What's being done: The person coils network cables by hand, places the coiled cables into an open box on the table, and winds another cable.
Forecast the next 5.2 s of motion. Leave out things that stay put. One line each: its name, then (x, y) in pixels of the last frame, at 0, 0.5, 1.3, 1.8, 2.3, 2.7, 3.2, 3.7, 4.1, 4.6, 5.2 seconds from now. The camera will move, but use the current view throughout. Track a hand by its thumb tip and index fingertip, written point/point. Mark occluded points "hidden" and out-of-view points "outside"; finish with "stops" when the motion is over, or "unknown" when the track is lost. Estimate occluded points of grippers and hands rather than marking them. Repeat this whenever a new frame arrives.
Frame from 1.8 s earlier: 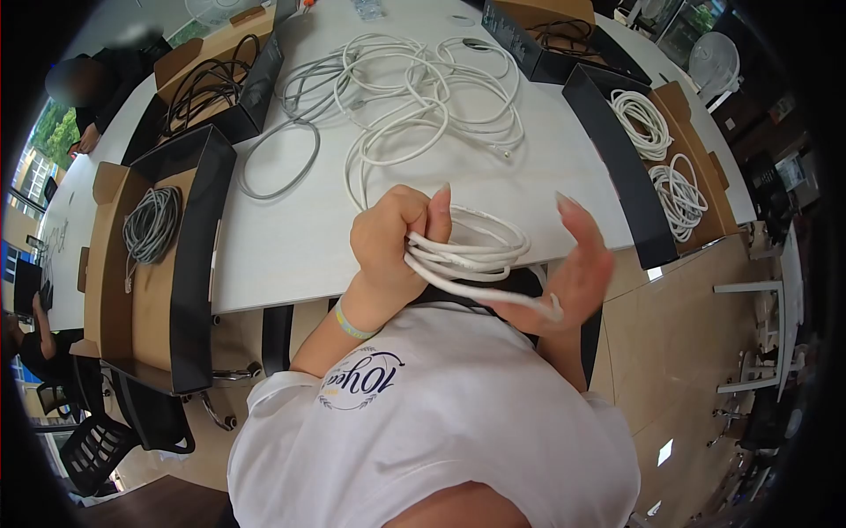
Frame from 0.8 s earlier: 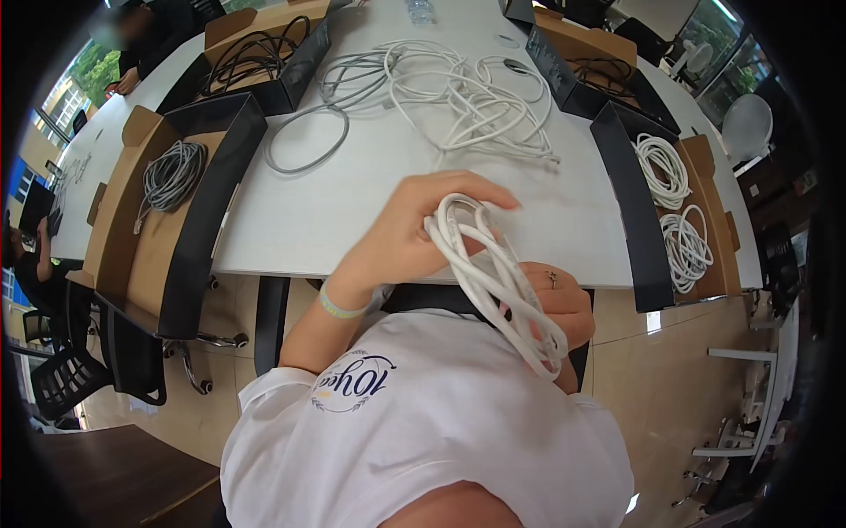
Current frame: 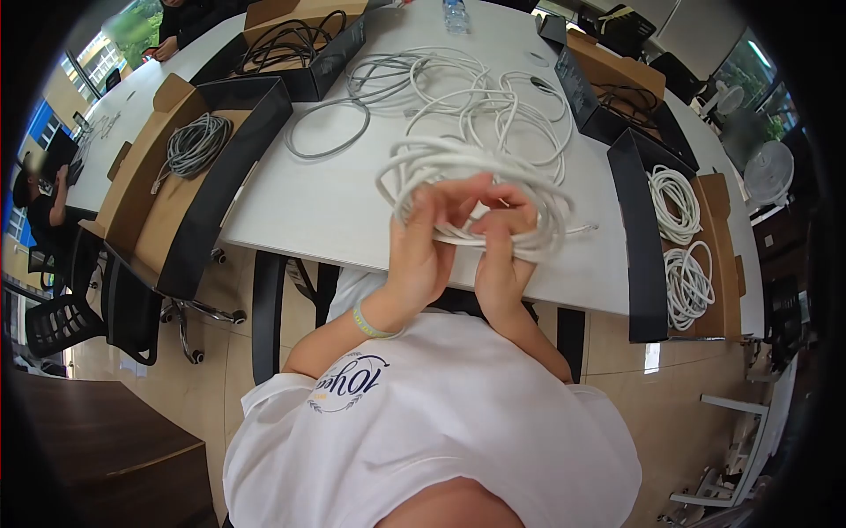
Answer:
thick white network cable: (473, 193) (447, 260) (441, 238) (383, 172) (331, 223) (241, 303) (136, 333) (245, 211) (231, 165) (352, 201) (494, 189)
thick white network cable: (486, 111) (486, 111) (486, 111) (486, 111) (486, 148) (472, 160) (455, 160) (450, 161) (502, 116) (528, 121) (528, 121)
thin off-white network cable: (535, 116) (535, 116) (535, 116) (535, 116) (535, 116) (535, 116) (535, 116) (509, 103) (527, 98) (549, 123) (549, 123)
left hand: (411, 187)/(443, 214) (430, 229)/(402, 237) (407, 218)/(412, 232) (322, 186)/(355, 229) (286, 171)/(285, 195) (159, 287)/(188, 282) (106, 283)/(132, 281) (195, 177)/(202, 202) (192, 154)/(197, 156) (333, 161)/(311, 175) (447, 187)/(461, 152)
right hand: (487, 223)/(473, 224) (436, 286)/(535, 196) (483, 278)/(477, 254) (454, 229)/(447, 200) (575, 196)/(563, 165) (432, 144)/(469, 144) (393, 112)/(417, 118) (429, 142)/(427, 134) (519, 142)/(518, 130) (422, 211)/(455, 109) (545, 210)/(542, 212)

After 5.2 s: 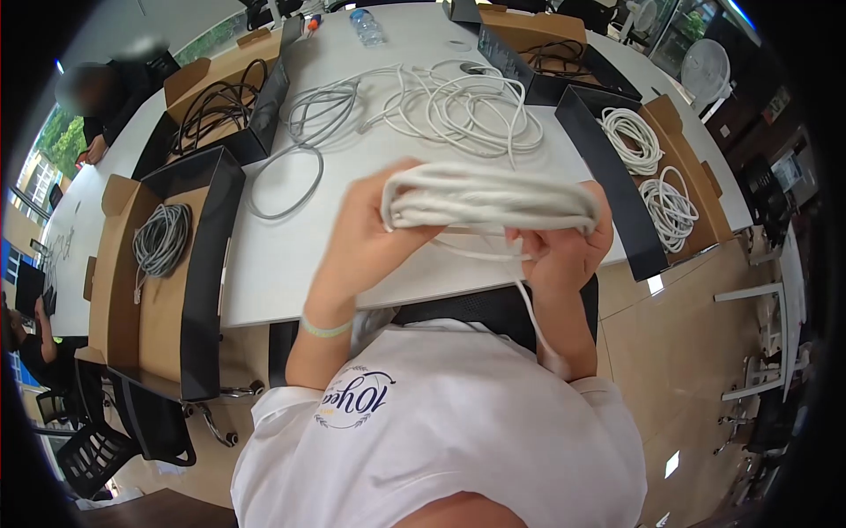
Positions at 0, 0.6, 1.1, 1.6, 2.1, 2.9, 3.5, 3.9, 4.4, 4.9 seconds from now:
thick white network cable: (489, 202) (411, 170) (401, 195) (426, 242) (447, 235) (459, 283) (491, 312) (478, 290) (487, 285) (496, 286)
left hand: (442, 212)/(444, 174) (365, 174)/(364, 217) (357, 194)/(364, 224) (384, 263)/(394, 264) (432, 294)/(420, 267) (453, 318)/(456, 289) (447, 367)/(495, 335) (335, 241)/(487, 218) (466, 265)/(463, 221) (456, 268)/(434, 247)
right hand: (543, 208)/(541, 210) (463, 189)/(459, 154) (435, 237)/(438, 203) (437, 257)/(429, 197) (438, 233)/(444, 253) (481, 279)/(490, 254) (580, 327)/(525, 335) (579, 273)/(530, 327) (557, 286)/(529, 315) (568, 342)/(539, 334)

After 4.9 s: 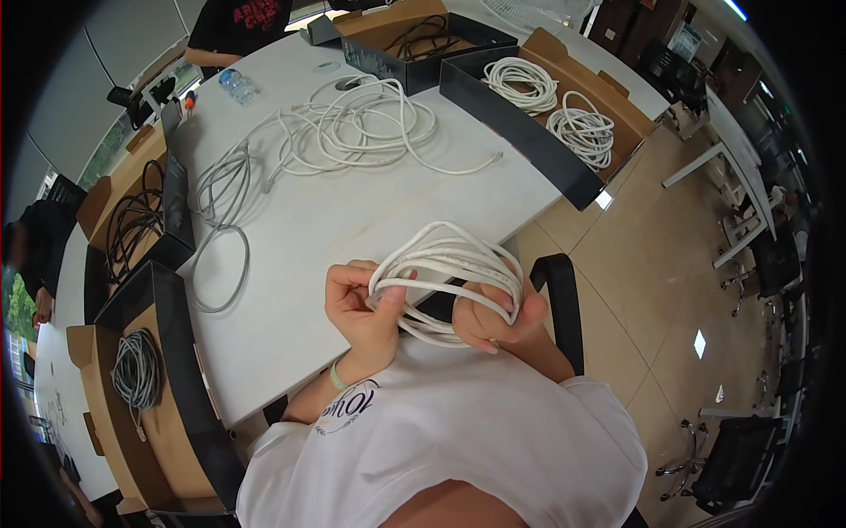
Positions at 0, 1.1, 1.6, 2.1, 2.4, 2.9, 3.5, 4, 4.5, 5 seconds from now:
thick white network cable: (446, 282) (666, 88) (579, 127) (574, 133) (576, 127) (582, 123) stops
thick white network cable: (364, 129) (364, 129) (364, 129) (364, 129) (364, 129) (364, 129) (364, 129) (359, 130) (348, 206) (361, 199)
left hand: (401, 284)/(372, 274) (384, 260)/(393, 241) (400, 264)/(407, 252) (407, 265)/(413, 254) (415, 269)/(420, 258) (413, 268)/(422, 259) (423, 265)/(432, 261) (399, 254)/(408, 240) (217, 278)/(252, 230) (395, 276)/(417, 269)
right hand: (533, 305)/(503, 310) (635, 95)/(650, 93) (571, 138)/(591, 100) (567, 153)/(564, 106) (566, 149)/(566, 96) (564, 141)/(574, 101) (551, 100)/(558, 62) (430, 188)/(434, 176) (440, 250)/(431, 247) (432, 228)/(435, 203)

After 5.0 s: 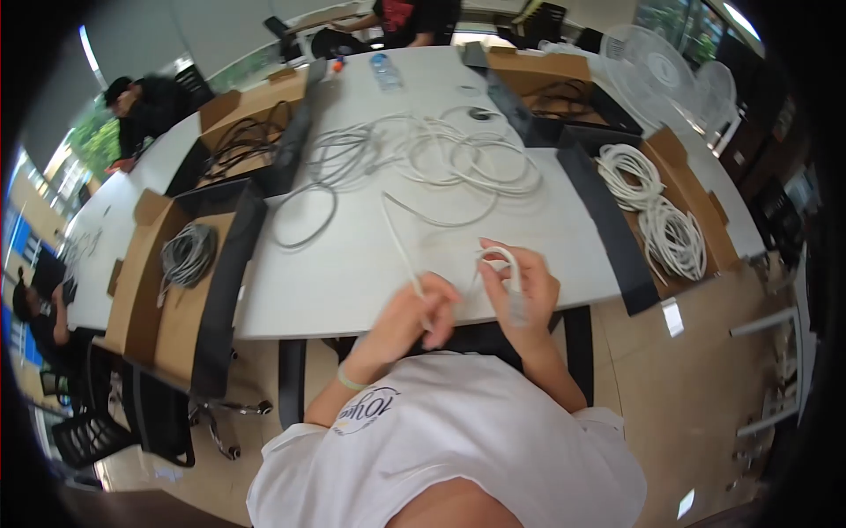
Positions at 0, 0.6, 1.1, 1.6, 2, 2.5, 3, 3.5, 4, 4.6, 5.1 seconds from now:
thick white network cable: (443, 218) (435, 261) (405, 297) (386, 290) (397, 288) (425, 307) (428, 280) (420, 264) (412, 264) (403, 264) (395, 251)
left hand: (433, 289)/(454, 293) (437, 317)/(448, 288) (411, 308)/(405, 250) (356, 282)/(373, 258) (443, 342)/(454, 337) (483, 401)/(460, 389) (468, 346)/(438, 336) (451, 324)/(421, 333) unknown
right hand: (484, 267)/(495, 247) (439, 330)/(428, 276) (427, 322)/(413, 317) (423, 315)/(404, 317) (468, 288)/(416, 267) (442, 341)/(417, 276) (466, 320)/(454, 294) (487, 443)/(484, 446) (463, 446)/(463, 467) (464, 281)/(469, 267) (418, 279)/(409, 256)

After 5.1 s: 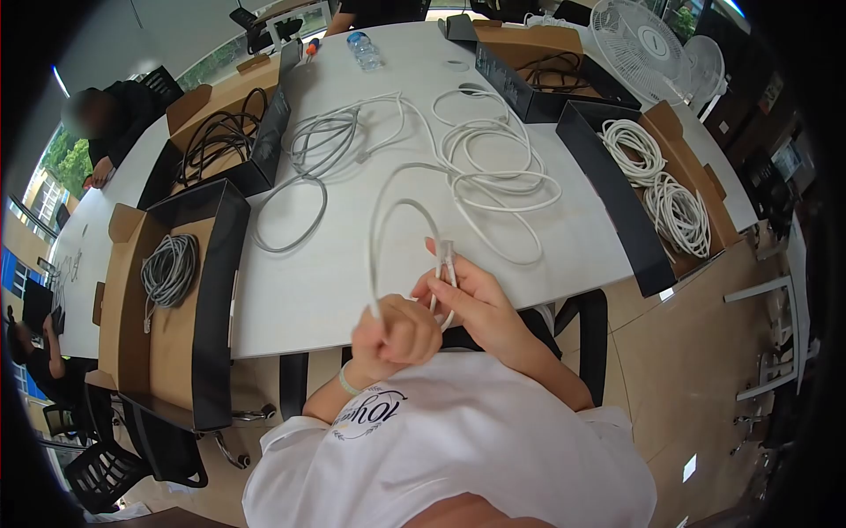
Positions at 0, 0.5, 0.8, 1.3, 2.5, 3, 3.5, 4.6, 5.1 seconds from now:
thick white network cable: (407, 251) (457, 283) (440, 273) (447, 274) (432, 261) (409, 273) (384, 275) (402, 273) (400, 270)
left hand: (372, 317)/(385, 356) (412, 313)/(487, 304) (454, 313)/(464, 322) (461, 327)/(456, 306) (417, 303)/(411, 294) (363, 298)/(363, 306) (345, 314)/(351, 315) (339, 302)/(356, 298) (305, 292)/(354, 308)
right hand: (438, 282)/(422, 254) (472, 264)/(460, 244) (432, 302)/(421, 281) (478, 312)/(459, 264) (443, 321)/(444, 316) (444, 311)/(445, 286) (438, 318)/(426, 295) (451, 344)/(453, 323) (477, 288)/(492, 260)

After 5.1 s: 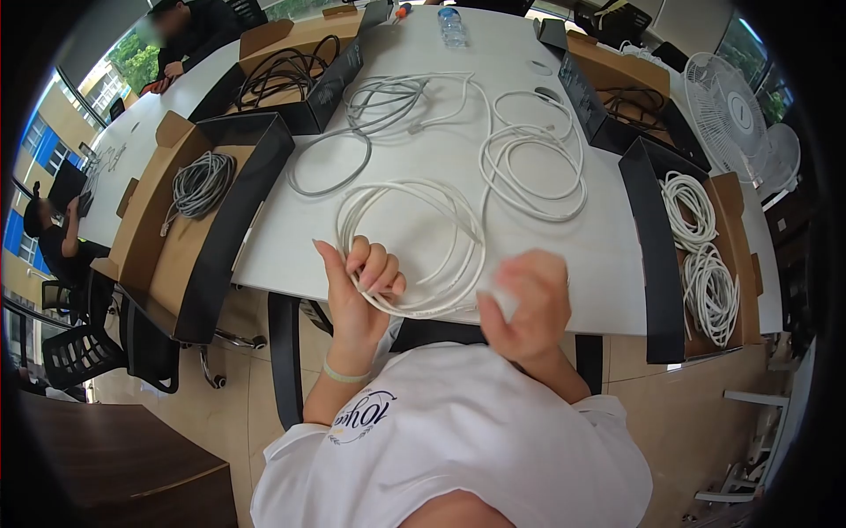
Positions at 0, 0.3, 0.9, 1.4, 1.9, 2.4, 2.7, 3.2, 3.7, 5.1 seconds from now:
thick white network cable: (411, 248) (395, 254) (296, 255) (436, 283) (449, 282) (376, 215) (346, 209) (305, 213) (374, 225) (401, 235)
thin off-white network cable: (535, 150) (535, 150) (535, 150) (535, 150) (535, 150) (535, 150) (496, 212) (539, 202) (562, 204) (562, 204)
left hand: (312, 241)/(355, 271) (303, 235)/(326, 276) (244, 315)/(262, 322) (427, 239)/(436, 273) (496, 338)/(483, 278) (325, 226)/(357, 242) (277, 223)/(285, 236) (239, 235)/(252, 257) (299, 220)/(306, 243) (342, 262)/(352, 286)
right hand: (479, 292)/(501, 269) (449, 300)/(468, 230) (487, 277)/(492, 257) (446, 332)/(456, 327) (440, 360)/(444, 339) (400, 325)/(413, 242) (498, 264)/(489, 240) (542, 235)/(557, 203) (542, 234)/(547, 206) (519, 257)/(483, 233)

